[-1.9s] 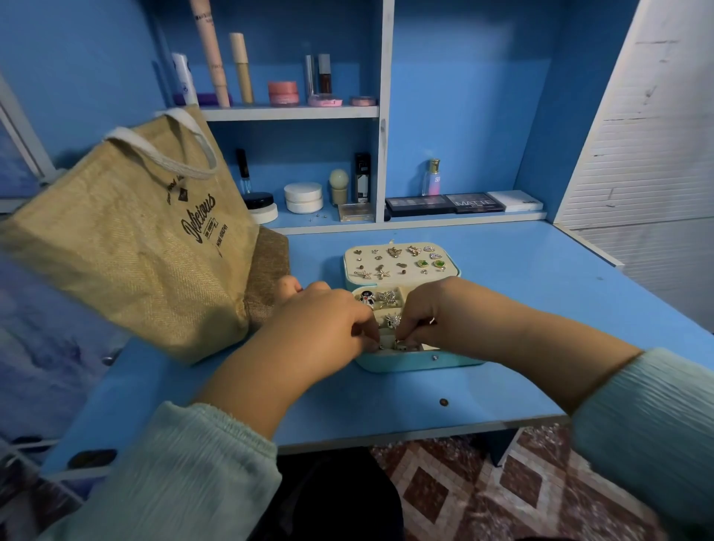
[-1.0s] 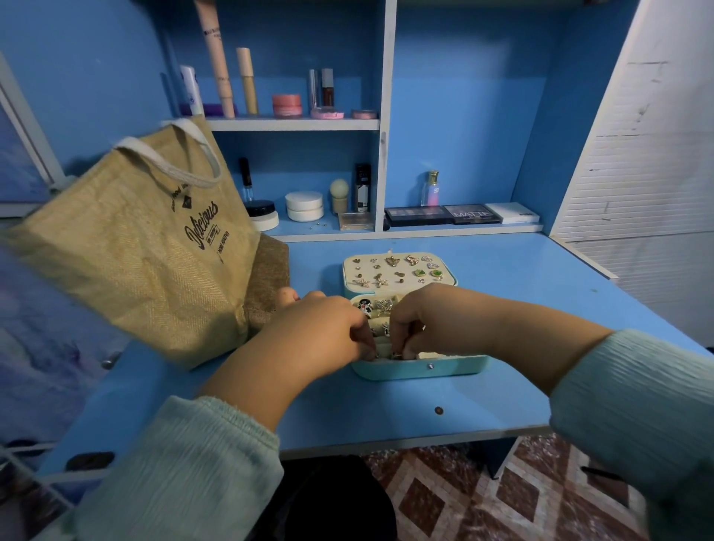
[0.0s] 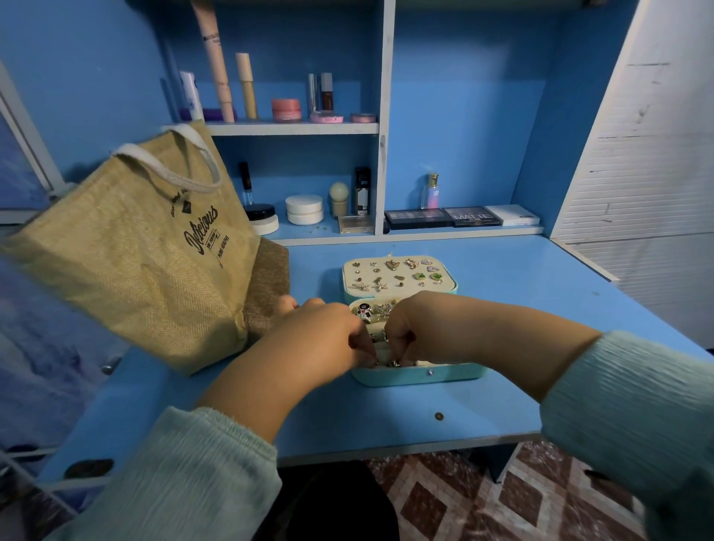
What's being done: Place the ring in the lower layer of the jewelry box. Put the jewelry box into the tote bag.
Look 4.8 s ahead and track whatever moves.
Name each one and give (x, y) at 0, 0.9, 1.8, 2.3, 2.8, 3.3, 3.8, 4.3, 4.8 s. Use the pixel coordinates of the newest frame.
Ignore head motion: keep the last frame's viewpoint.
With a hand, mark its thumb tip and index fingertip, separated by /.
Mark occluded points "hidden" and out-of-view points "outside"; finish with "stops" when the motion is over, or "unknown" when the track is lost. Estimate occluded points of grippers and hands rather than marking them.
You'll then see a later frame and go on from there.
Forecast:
mint green jewelry box: (406, 328) (406, 328) (411, 337) (411, 323) (417, 313) (421, 328) (417, 329) stops
left hand: (380, 345)/(376, 344) (378, 331)/(370, 335) (353, 275)/(353, 291) (353, 258)/(359, 265) (344, 244)/(358, 261) (371, 308)/(356, 288) (379, 330)/(382, 300) (392, 371)/(401, 304) (393, 367)/(404, 307)
right hand: (403, 357)/(400, 361) (398, 347)/(391, 348) (448, 274)/(450, 283) (446, 265)/(451, 248) (494, 225)/(480, 259) (474, 308)/(487, 327) (469, 333)/(475, 301) (432, 380)/(429, 306) (423, 374)/(426, 295)

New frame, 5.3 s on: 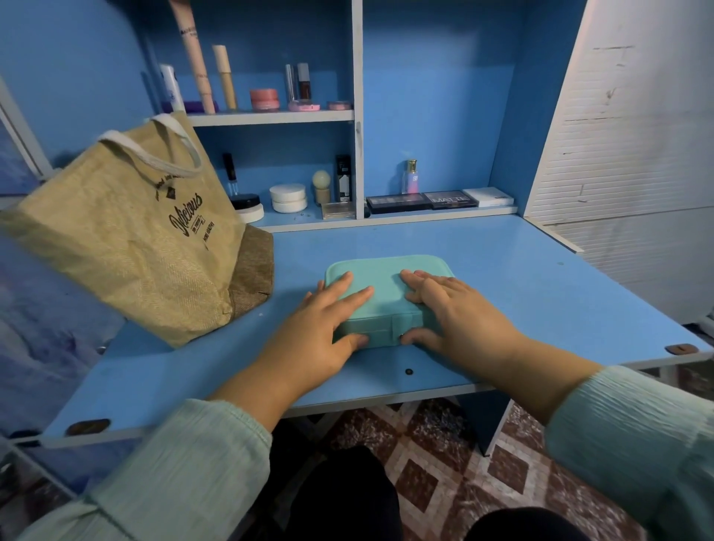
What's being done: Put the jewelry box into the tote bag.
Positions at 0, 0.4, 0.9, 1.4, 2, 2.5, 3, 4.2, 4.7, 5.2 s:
tan tote bag printed "Delicious": (147, 236) (147, 236) (147, 236) (147, 236) (169, 244) (207, 205) (300, 156) (358, 194) (368, 202) (367, 200)
left hand: (368, 332)/(376, 278) (361, 296)/(328, 263) (358, 290)/(337, 263) (191, 224)/(178, 202) (82, 209)/(56, 229) (121, 170)/(124, 165) (216, 68)/(227, 51) (278, 142)/(281, 130) (286, 152)/(288, 131) (281, 155)/(289, 132)
right hand: (392, 333)/(396, 262) (411, 296)/(430, 257) (409, 289)/(429, 261) (304, 202)/(311, 193) (170, 171)/(128, 142) (230, 129)/(208, 122) (370, 131)/(341, 113) (411, 145)/(413, 136) (408, 264)/(464, 279) (400, 279)/(445, 294)

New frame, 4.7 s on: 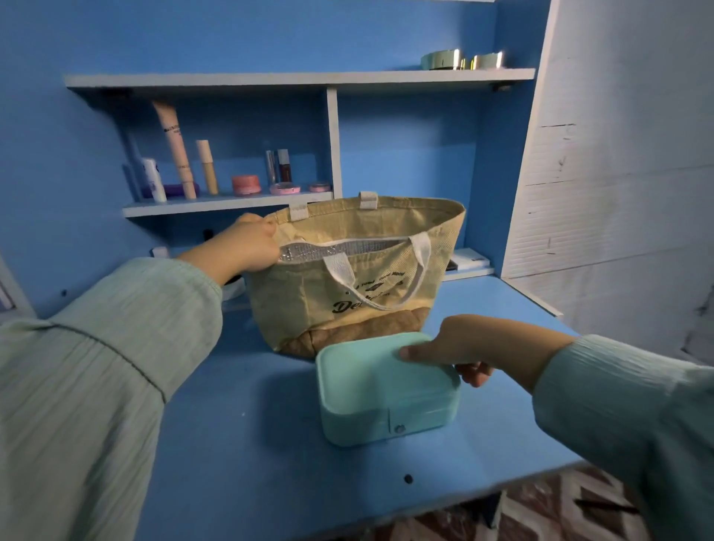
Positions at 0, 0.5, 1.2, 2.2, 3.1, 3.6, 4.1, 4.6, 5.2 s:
mint green jewelry box: (386, 387) (385, 386) (383, 384) (491, 307) (461, 114) (390, 147) (355, 245) (345, 255) (345, 255)
tan tote bag printed "Delicious": (351, 281) (350, 282) (350, 283) (349, 284) (361, 285) (360, 293) (361, 310) (357, 304) (354, 298)
left hand: (269, 242)/(270, 219) (263, 247)/(270, 221) (264, 244)/(271, 221) (272, 244)/(274, 222) (289, 271)/(288, 219) (288, 266)/(292, 229) (278, 261)/(291, 231) (272, 275)/(285, 219) (274, 264)/(295, 219)
right hand: (396, 352)/(455, 364) (390, 369)/(436, 378) (395, 362)/(437, 351) (504, 264)/(528, 274) (484, 72)/(503, 97) (411, 128)/(432, 158) (358, 234)/(387, 229) (352, 259)/(380, 261) (364, 262)/(387, 263)

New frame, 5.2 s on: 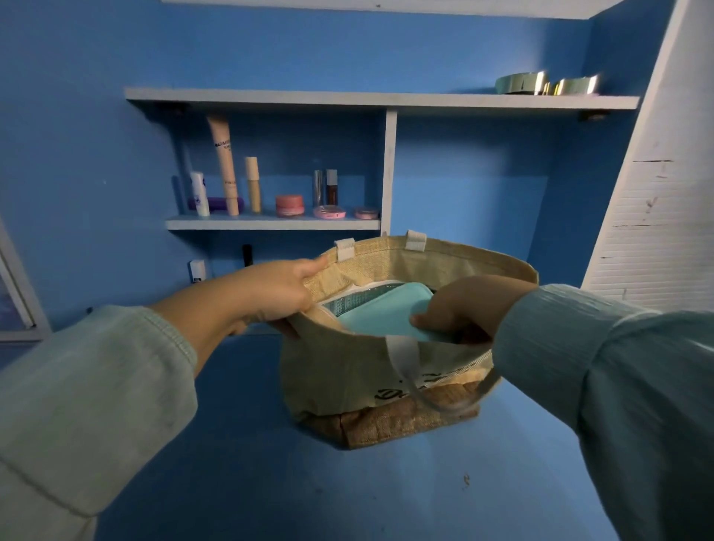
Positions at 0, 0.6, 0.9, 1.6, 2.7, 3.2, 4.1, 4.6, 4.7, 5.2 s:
tan tote bag printed "Delicious": (393, 355) (388, 353) (390, 347) (383, 358) (407, 380) (408, 379) (396, 362) (385, 369) (387, 370) (394, 364)
left hand: (307, 304)/(336, 252) (291, 286)/(321, 271) (272, 284)/(309, 257) (260, 259)/(293, 260) (490, 314)/(500, 304) (496, 316)/(500, 317) (397, 272)/(386, 281) (369, 281)/(364, 288) (363, 289)/(355, 296) (286, 268)/(280, 271)
right hand: (409, 311)/(435, 311) (487, 278)/(480, 285) (520, 278)/(511, 277) (499, 265)/(500, 266) (547, 294)/(520, 292) (542, 289)/(520, 291) (534, 309)/(556, 290) (442, 323)/(421, 289) (440, 319)/(430, 293) (442, 295)/(448, 286)

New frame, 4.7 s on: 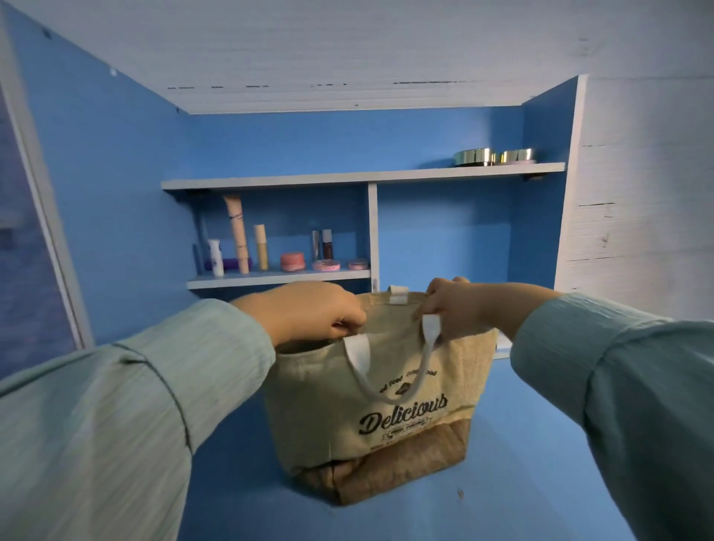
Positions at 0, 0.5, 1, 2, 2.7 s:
tan tote bag printed "Delicious": (382, 396) (387, 391) (397, 388) (396, 390) (383, 360)
left hand: (357, 328)/(351, 335) (294, 315)/(290, 318) (259, 314)/(265, 315) (309, 350)/(297, 343) (295, 318)/(295, 318)
right hand: (422, 349)/(414, 329) (423, 329)/(427, 321) (436, 319)/(439, 316) (449, 327)/(488, 296) (445, 315)/(463, 306)

